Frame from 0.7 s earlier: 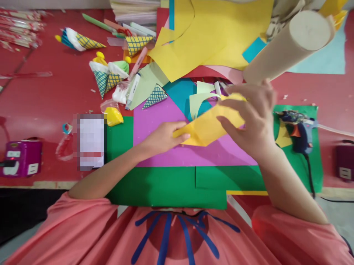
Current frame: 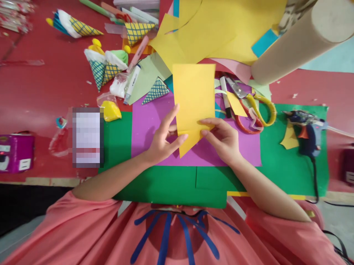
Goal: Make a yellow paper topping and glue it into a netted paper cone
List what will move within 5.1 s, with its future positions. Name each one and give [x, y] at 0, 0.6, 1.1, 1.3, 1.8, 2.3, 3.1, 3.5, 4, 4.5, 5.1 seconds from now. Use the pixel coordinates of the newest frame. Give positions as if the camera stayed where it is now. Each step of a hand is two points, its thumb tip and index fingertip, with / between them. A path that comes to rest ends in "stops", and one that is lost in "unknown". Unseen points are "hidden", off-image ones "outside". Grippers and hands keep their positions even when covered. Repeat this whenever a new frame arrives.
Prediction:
yellow paper piece: [194, 99] [192, 116] [198, 127] [195, 151] [193, 149] [193, 149] [195, 146] [193, 145] [193, 146] stops
left hand: [187, 136]/[176, 105] [189, 138]/[189, 127] [187, 144]/[187, 123] [154, 119]/[176, 125] [187, 130]/[189, 125] [188, 131]/[191, 128] [189, 131]/[187, 125] [189, 133]/[187, 122] [190, 134]/[188, 127] stops
right hand: [202, 131]/[199, 122] [200, 135]/[200, 122] [202, 141]/[200, 138] [206, 141]/[204, 140] [195, 135]/[195, 128] [198, 132]/[197, 128] [201, 129]/[203, 125] [202, 129]/[202, 124] [201, 129]/[200, 126] [198, 130]/[197, 130] [199, 130]/[197, 130]

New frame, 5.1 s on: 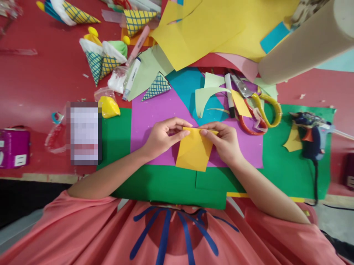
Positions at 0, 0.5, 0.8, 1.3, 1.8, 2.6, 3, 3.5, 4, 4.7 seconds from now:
yellow paper piece: [194, 149] [184, 155] [194, 137] [195, 138] [194, 138] [194, 141] [188, 152] [187, 149] [187, 152] [189, 159]
left hand: [192, 132]/[191, 127] [193, 140]/[196, 128] [188, 130]/[190, 120] [187, 128]/[189, 123] [187, 129]/[191, 125] [188, 131]/[194, 122] [191, 139]/[196, 129] [182, 124]/[173, 135] [190, 134]/[194, 130] [192, 140]/[195, 137]
right hand: [201, 130]/[199, 129] [195, 139]/[197, 141] [211, 121]/[214, 124] [213, 121]/[215, 126] [214, 121]/[216, 124] [209, 122]/[209, 124] [199, 134]/[200, 137] [199, 132]/[199, 135] [198, 133]/[196, 133] [195, 137]/[194, 140]

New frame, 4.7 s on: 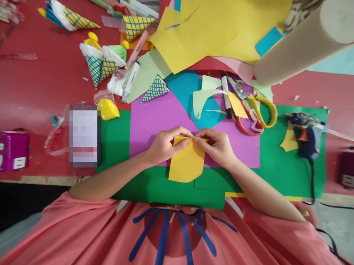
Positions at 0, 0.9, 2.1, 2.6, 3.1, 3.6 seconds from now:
yellow paper piece: [187, 160] [188, 149] [190, 144] [190, 146] [194, 139] [193, 139]
left hand: [190, 141]/[193, 138] [183, 129]/[182, 132] [180, 120]/[175, 125] [176, 119]/[180, 119] [181, 128]/[178, 117] [187, 136]/[194, 126]
right hand: [193, 138]/[192, 141] [202, 129]/[203, 133] [204, 133]/[200, 118] [205, 130]/[199, 127] [205, 125]/[202, 127] [206, 126]/[199, 127]

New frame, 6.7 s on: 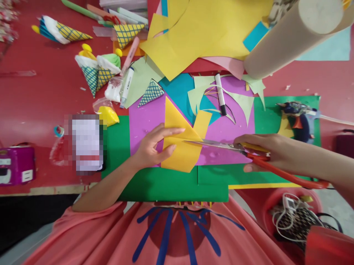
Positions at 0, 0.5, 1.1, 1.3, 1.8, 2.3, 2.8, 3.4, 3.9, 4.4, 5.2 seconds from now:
yellow paper piece: [181, 145] [181, 145] [180, 144] [180, 144] [180, 145] [181, 146] [182, 149] [183, 151] [182, 152] [182, 154] [181, 155]
scissors with red and yellow handles: [249, 152] [248, 152] [248, 150] [247, 150] [248, 150] [246, 149] [242, 150] [238, 151] [236, 150] [232, 150] [229, 150]
left hand: [174, 146]/[182, 130] [175, 146]/[182, 129] [173, 144]/[179, 128] [173, 144]/[179, 128] [174, 144]/[180, 128] [175, 143]/[181, 127] [176, 146]/[184, 130] [177, 146]/[186, 130] [178, 146]/[186, 129] [178, 146]/[188, 130] [178, 146]/[189, 131]

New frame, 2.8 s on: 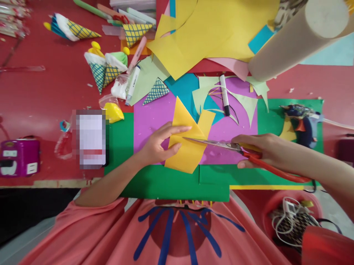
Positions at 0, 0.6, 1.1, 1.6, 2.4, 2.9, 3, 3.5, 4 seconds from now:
yellow paper piece: [186, 147] [186, 149] [186, 150] [185, 151] [185, 153] [178, 144] [176, 139] [175, 137] [178, 133]
scissors with red and yellow handles: [245, 150] [241, 151] [239, 150] [235, 150] [232, 150] [237, 143] [244, 136] [255, 122] [252, 118]
yellow triangular paper offcut: hidden hidden hidden hidden hidden [173, 107] [160, 96] [163, 108] [163, 108]
left hand: [179, 144]/[188, 128] [180, 145]/[190, 128] [181, 144]/[190, 127] [182, 144]/[192, 128] [182, 144]/[193, 129] [173, 129]/[178, 111] [170, 125]/[171, 103] [170, 124]/[172, 106] [167, 120]/[165, 116]

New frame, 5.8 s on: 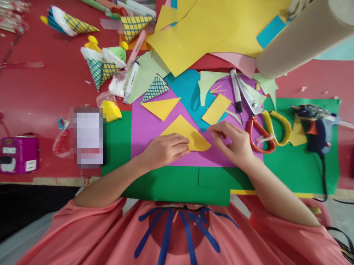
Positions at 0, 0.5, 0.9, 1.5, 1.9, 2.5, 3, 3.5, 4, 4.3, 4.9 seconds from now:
left hand: [188, 152]/[189, 151] [188, 138]/[181, 139] [186, 132]/[178, 136] [186, 132]/[177, 136] [186, 132]/[178, 137] [186, 131]/[177, 137] [186, 130]/[177, 137] [184, 131]/[180, 130] [185, 131]/[184, 130] stops
right hand: [215, 134]/[206, 132] [199, 158]/[192, 149] [199, 155]/[192, 144] [199, 162]/[194, 148] [197, 165]/[193, 149] [196, 165]/[192, 149] [196, 165]/[192, 149] [196, 165]/[192, 150] [195, 167]/[192, 152] [197, 165]/[193, 151] [193, 160]/[197, 144]

